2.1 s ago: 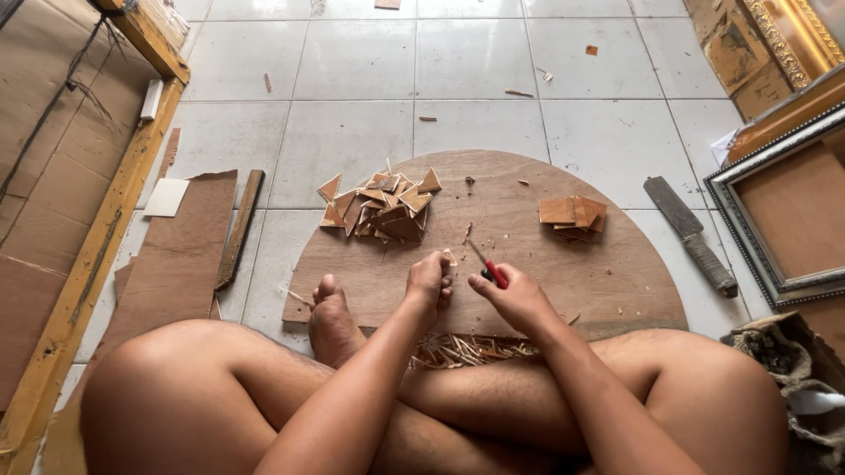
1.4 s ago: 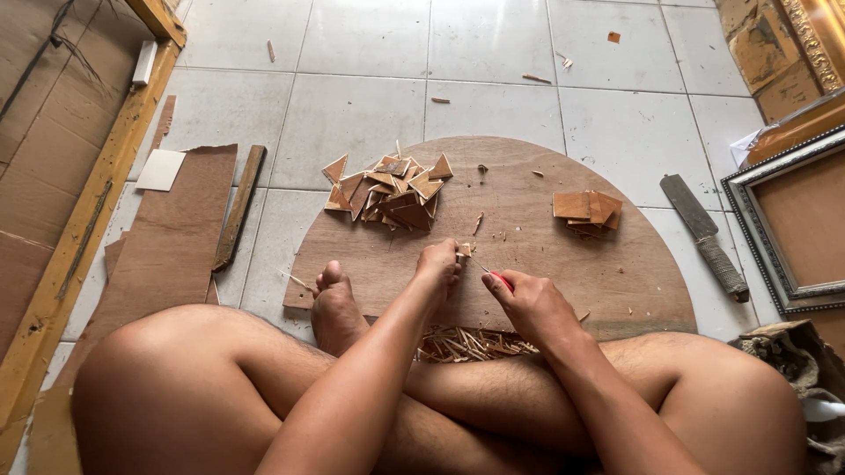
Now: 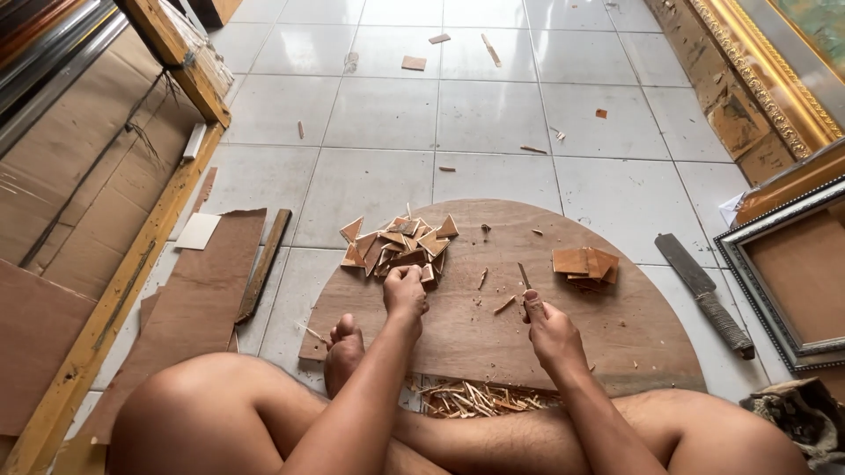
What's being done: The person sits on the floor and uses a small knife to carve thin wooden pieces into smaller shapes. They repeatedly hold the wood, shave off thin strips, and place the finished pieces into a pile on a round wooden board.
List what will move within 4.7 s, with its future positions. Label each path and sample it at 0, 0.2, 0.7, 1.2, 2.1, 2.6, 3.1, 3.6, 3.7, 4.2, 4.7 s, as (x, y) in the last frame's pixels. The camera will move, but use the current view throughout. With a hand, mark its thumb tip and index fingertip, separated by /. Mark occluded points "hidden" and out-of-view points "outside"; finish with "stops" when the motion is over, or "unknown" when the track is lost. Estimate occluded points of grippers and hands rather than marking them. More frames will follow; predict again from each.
red utility knife: (528, 290) (522, 290) (577, 292) (614, 315) (520, 291) (505, 295) (501, 293) (513, 325) (518, 337) (539, 284) (523, 270)
small wooden triangle: (409, 268) (399, 239) hidden hidden hidden hidden hidden hidden hidden hidden hidden
thin brown wooden square: (570, 261) (570, 261) (570, 261) (570, 261) (490, 298) (492, 291) (491, 291) (499, 299) (500, 300) (503, 277) (490, 272)
left hand: (417, 271)/(419, 273) (401, 239)/(415, 240) (520, 295)/(486, 263) (555, 306)/(560, 301) (472, 315)/(490, 288) (486, 300)/(480, 296) (492, 304)/(481, 296) (493, 305)/(481, 295) (492, 304)/(483, 294) (501, 280)/(503, 272) (481, 275)/(480, 260)
right hand: (530, 293)/(523, 327) (523, 292)/(517, 326) (597, 272)/(565, 292) (658, 300)/(627, 299) (506, 297)/(506, 301) (497, 303)/(508, 313) (493, 302)/(504, 314) (505, 341)/(517, 351) (515, 350)/(528, 359) (529, 289)/(529, 303) (512, 274)/(510, 285)

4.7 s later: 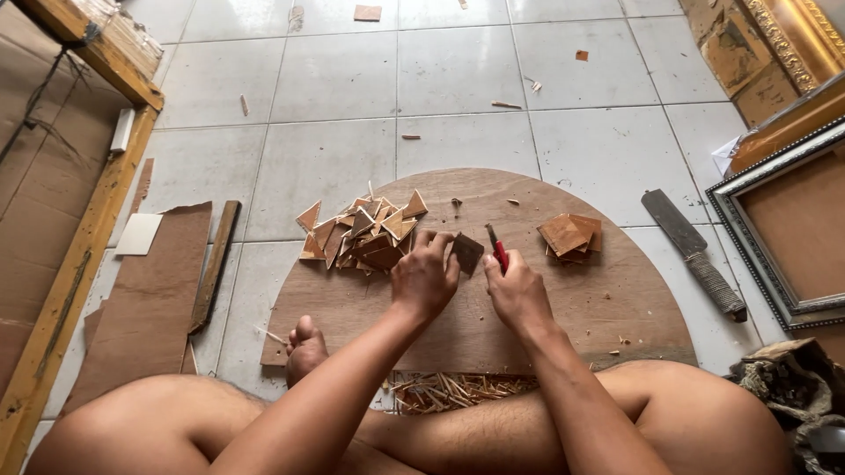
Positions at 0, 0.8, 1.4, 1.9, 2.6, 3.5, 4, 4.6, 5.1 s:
red utility knife: (499, 253) (481, 268) (513, 309) (516, 287) (516, 295) (483, 292) (481, 317) (472, 326) (471, 323)
thin brown wooden square: (466, 253) (481, 263) (479, 263) (471, 262) (455, 299) (453, 296) (441, 287) (445, 294) (444, 296)
left hand: (455, 261)/(453, 244) (472, 284)/(461, 279) (471, 272)/(463, 267) (455, 258)/(457, 259) (454, 302)/(451, 289) (456, 284)/(463, 306) (436, 287)/(444, 296) stops
right hand: (487, 259)/(487, 270) (476, 281)/(491, 289) (514, 323)/(525, 329) (488, 296)/(498, 315) (502, 319)/(500, 309) (460, 316)/(463, 310) (472, 330)/(484, 333) (460, 321)/(481, 349) (461, 321)/(482, 346)

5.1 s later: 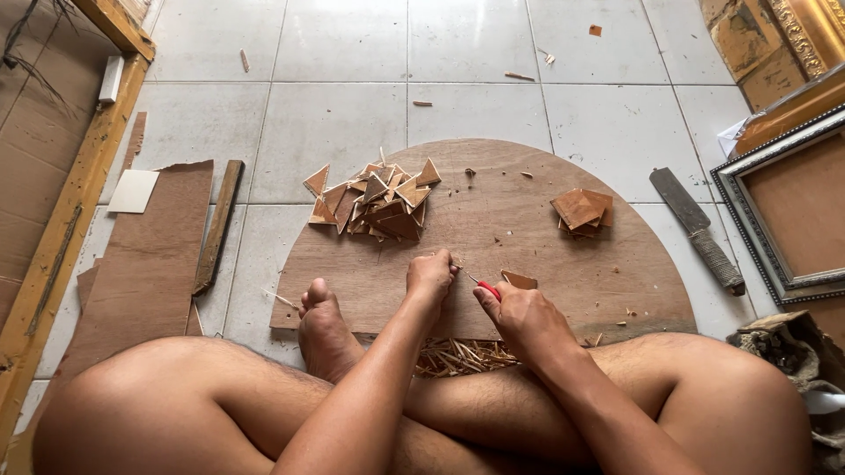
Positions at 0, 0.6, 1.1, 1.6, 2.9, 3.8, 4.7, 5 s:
red utility knife: (487, 289) (476, 275) (509, 277) (556, 264) (500, 262) (496, 290) (489, 286) (484, 280)
small wooden triangle: hidden hidden hidden (523, 258) (469, 265) (456, 265) stops
left hand: (449, 259)/(458, 270) (450, 258)/(458, 269) (455, 261)/(459, 276) (485, 259)/(459, 223) (463, 257)/(459, 275) (452, 260)/(453, 272) stops
right hand: (479, 286)/(497, 311) (472, 273)/(488, 296) (497, 270)/(499, 308) (526, 255)/(529, 269) (476, 270)/(480, 278) (487, 288)/(499, 306) (481, 284)/(500, 306) (478, 277)/(495, 297)

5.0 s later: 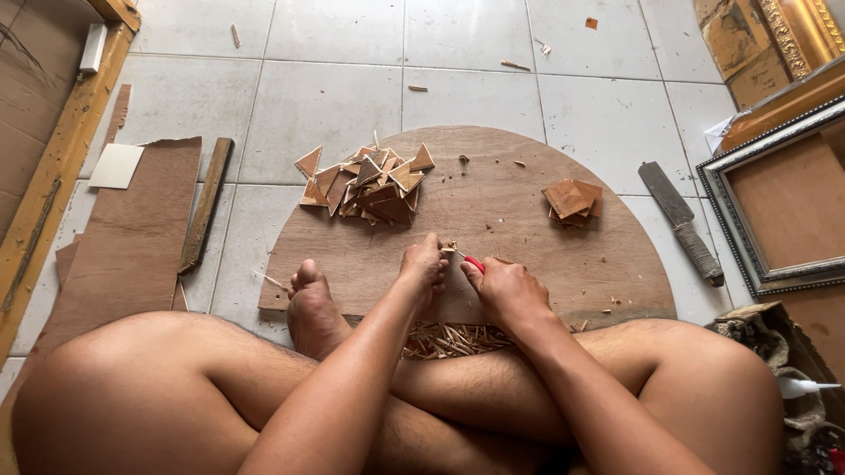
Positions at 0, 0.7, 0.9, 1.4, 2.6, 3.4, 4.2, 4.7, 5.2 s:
red utility knife: (473, 264) (513, 238) (511, 239) (515, 251) (509, 238) (474, 263) (475, 257) (474, 263) (508, 240)
small brown wooden rectangle: (503, 260) (504, 265) (504, 267) (504, 270) (450, 245) (444, 239) (445, 239) (442, 238) (469, 243)
small wooden triangle: (448, 248) (469, 254) (472, 257) hidden hidden hidden hidden hidden hidden
left hand: (442, 242)/(437, 252) (466, 244)/(441, 264) (470, 248)/(448, 269) (445, 232)/(446, 224) (455, 251)/(453, 246) (441, 246)/(444, 244) (442, 245)/(445, 243) (441, 243)/(444, 243) (477, 253)/(465, 244)
right hand: (467, 261)/(483, 281) (486, 237)/(489, 251) (487, 243)/(492, 251) (504, 282)/(516, 260) (489, 247)/(490, 243) (468, 270)/(486, 280) (459, 265)/(469, 277) (465, 270)/(479, 282) (482, 241)/(484, 248)

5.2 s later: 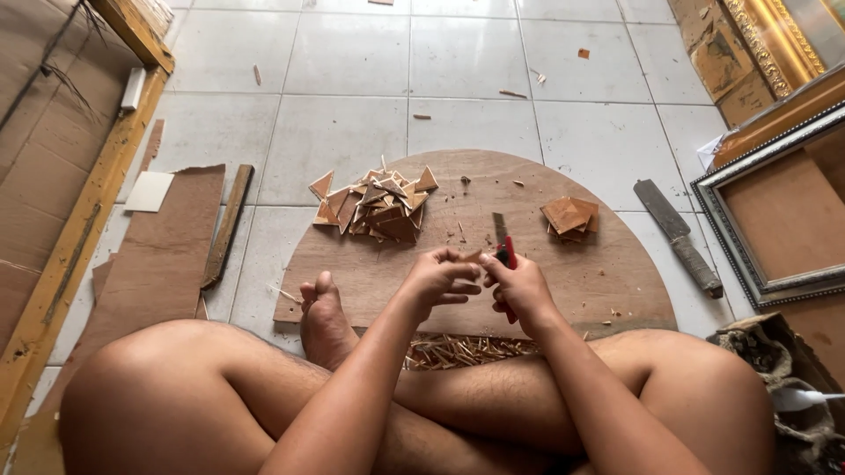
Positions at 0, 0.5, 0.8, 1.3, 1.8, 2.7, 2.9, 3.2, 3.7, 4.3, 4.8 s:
red utility knife: (507, 257) (495, 266) (506, 263) (486, 271) (475, 289) stops
small brown wooden rectangle: (470, 260) (463, 260) (467, 261) (442, 265) stops
left hand: (477, 269)/(467, 261) (457, 252)/(464, 258) (461, 263)/(479, 245) (444, 250)/(447, 270) (436, 257)/(442, 270) stops
right hand: (482, 258)/(485, 265) (473, 262)/(474, 269) (471, 263)/(479, 259) (470, 270)/(478, 291) (465, 284)/(484, 310) stops

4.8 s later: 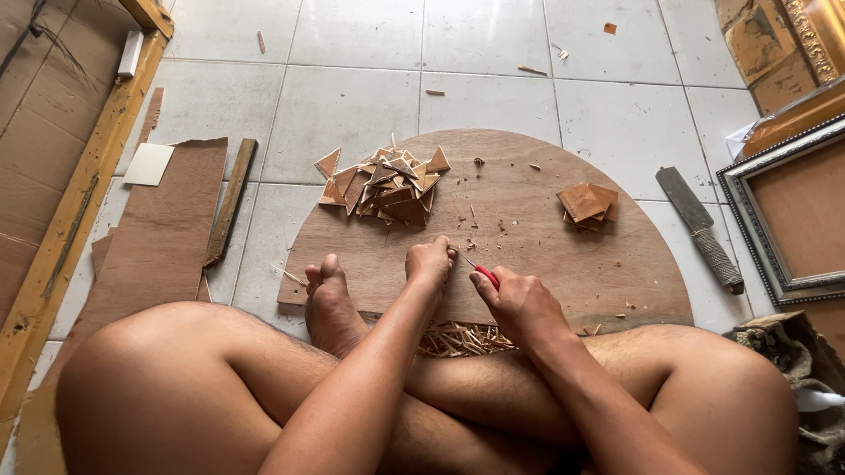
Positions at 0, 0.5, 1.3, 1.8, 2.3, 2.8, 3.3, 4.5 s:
red utility knife: (486, 274) (485, 273) (477, 263) (511, 276) (556, 246) (580, 245) (522, 253) (501, 278)
small wooden triangle: hidden hidden hidden hidden (527, 239) (557, 230) (491, 255) (466, 252)
left hand: (447, 242)/(455, 254) (447, 244)/(455, 254) (449, 247)/(458, 257) (452, 243)/(459, 264) (499, 236)/(484, 208) (543, 314)/(542, 312) (492, 240)/(494, 258) (458, 247)/(467, 263)
right hand: (476, 272)/(492, 296) (477, 271)/(493, 293) (472, 259)/(486, 280) (496, 271)/(505, 302) (529, 238)/(530, 253) (560, 229)/(558, 245) (493, 255)/(498, 261) (491, 269)/(507, 303)

